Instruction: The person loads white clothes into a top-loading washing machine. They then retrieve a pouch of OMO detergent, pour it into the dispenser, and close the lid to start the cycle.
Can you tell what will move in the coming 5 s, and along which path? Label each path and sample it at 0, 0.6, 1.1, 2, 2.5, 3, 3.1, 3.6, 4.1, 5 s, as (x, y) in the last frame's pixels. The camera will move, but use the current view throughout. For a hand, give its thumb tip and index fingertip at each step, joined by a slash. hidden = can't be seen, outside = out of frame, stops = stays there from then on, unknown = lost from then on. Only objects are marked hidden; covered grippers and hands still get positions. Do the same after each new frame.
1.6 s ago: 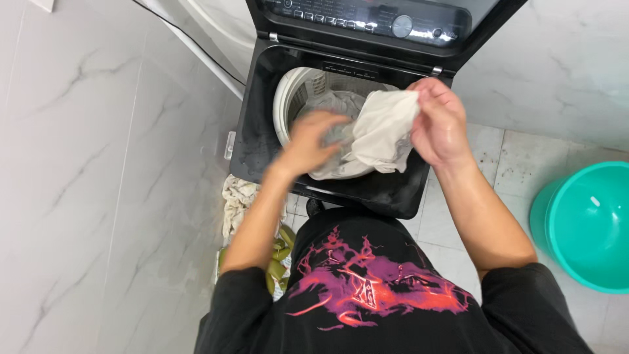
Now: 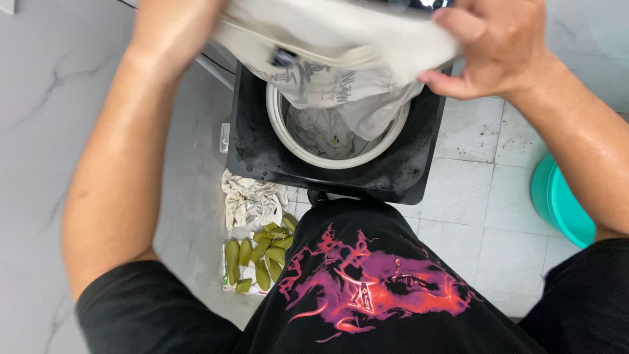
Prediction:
white printed T-shirt: (329, 59) (329, 86) (338, 102) (349, 122) stops
right hand: (445, 58)/(464, 18) (432, 61)/(433, 48) unknown

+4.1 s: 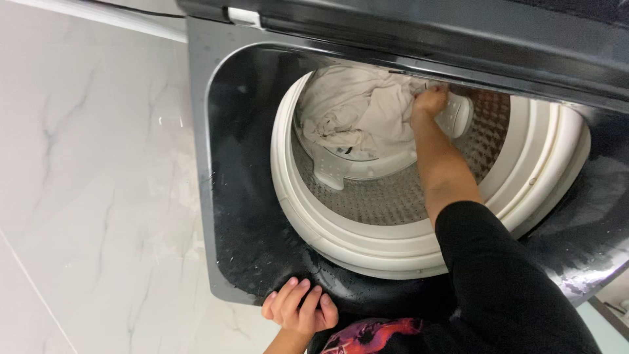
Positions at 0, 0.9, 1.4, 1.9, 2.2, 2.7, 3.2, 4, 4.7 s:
small yellow-green scrap: hidden (426, 143) outside outside outside outside hidden hidden hidden
left hand: (324, 294)/(317, 288) (324, 271)/(318, 262) (394, 296)/(396, 292) outside outside outside outside outside outside
right hand: (427, 68)/(426, 69) (432, 136)/(427, 112) outside outside outside outside outside outside outside

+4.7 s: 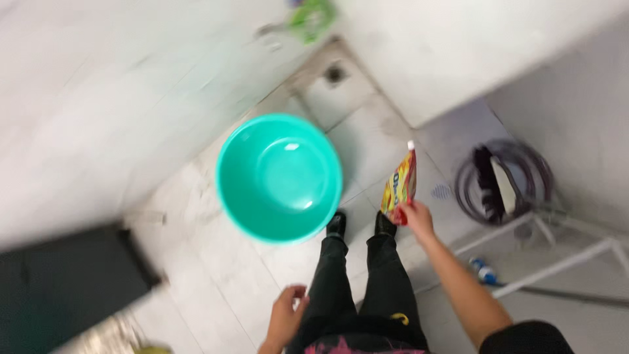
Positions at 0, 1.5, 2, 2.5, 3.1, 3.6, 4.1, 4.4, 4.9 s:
red OMO detergent pouch: (400, 187) (98, 252) (125, 264) (137, 285) (104, 259) (141, 306) (131, 341) (83, 308) (72, 317)
left hand: (309, 293)/(306, 283) outside outside unknown
right hand: (395, 192)/(389, 199) (10, 305)/(23, 302) (20, 328)/(33, 330) (34, 332)/(44, 336) (1, 327)/(11, 325) outside outside outside outside

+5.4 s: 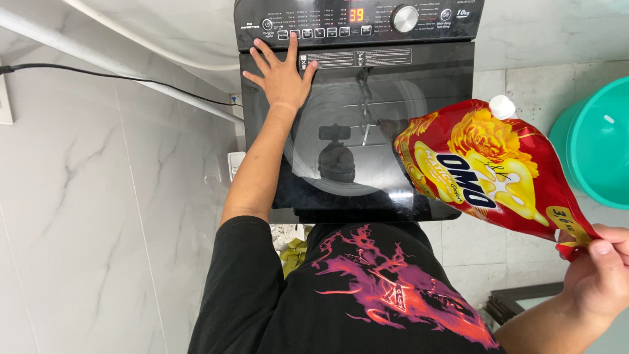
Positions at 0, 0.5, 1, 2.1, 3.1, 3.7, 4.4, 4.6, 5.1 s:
red OMO detergent pouch: (486, 170) (484, 172) (477, 179) (468, 161) stops
left hand: (317, 62)/(294, 32) (317, 66)/(293, 35) (317, 63)/(295, 35) (306, 59)/(282, 33) (305, 59)/(278, 32) (304, 60)/(275, 33) (307, 64)/(276, 35) stops
right hand: (598, 250)/(588, 244) (594, 254)/(584, 251) (587, 260)/(575, 256) (575, 238)/(567, 235) (572, 226)/(565, 225) (571, 224)/(561, 224) (577, 227)/(569, 226) (578, 229)/(569, 228) (571, 228)/(562, 229)

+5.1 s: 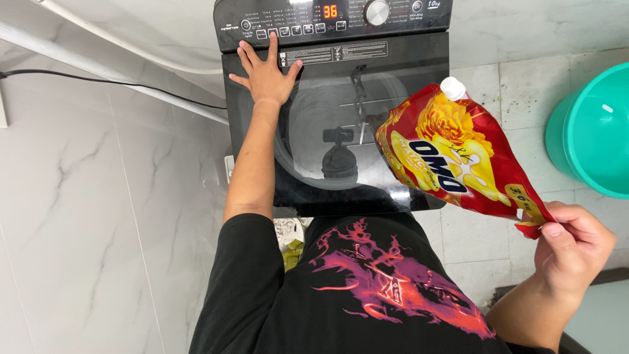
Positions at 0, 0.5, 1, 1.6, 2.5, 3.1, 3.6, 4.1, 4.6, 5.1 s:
red OMO detergent pouch: (452, 155) (454, 149) (455, 147) (455, 147) (447, 151) (447, 149) (446, 151) (440, 153) (433, 151) (430, 152)
right hand: (551, 224)/(543, 225) (551, 218)/(544, 219) (552, 220)/(547, 217) (554, 218)/(552, 216) (547, 220)/(542, 218) (550, 221)/(542, 216) (547, 224)/(539, 218) (540, 221)/(533, 215) (532, 217)/(524, 210) (525, 217)/(518, 209)

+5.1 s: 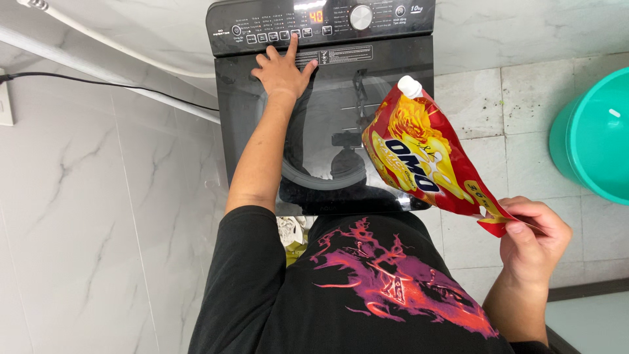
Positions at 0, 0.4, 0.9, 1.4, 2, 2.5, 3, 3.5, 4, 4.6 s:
red OMO detergent pouch: (418, 155) (419, 152) (420, 152) (422, 151) (422, 156) (418, 167) (415, 169) (411, 163) (408, 155) (404, 162)
left hand: (315, 64)/(293, 34) (316, 64)/(294, 34) (316, 66)/(294, 35) (316, 65)/(295, 35) (383, 79)/(381, 39) (407, 59)/(401, 15) (405, 61)/(396, 14) (397, 64)/(392, 20) (371, 80)/(373, 45) (382, 55)/(367, 16)
right hand: (513, 222)/(507, 214) (510, 216)/(507, 209) (514, 216)/(510, 209) (514, 216)/(510, 209) (508, 235)/(508, 229) (505, 248)/(502, 238) (501, 248)/(498, 236) (497, 240)/(489, 232) (491, 233)/(483, 225) (488, 241)/(483, 230)

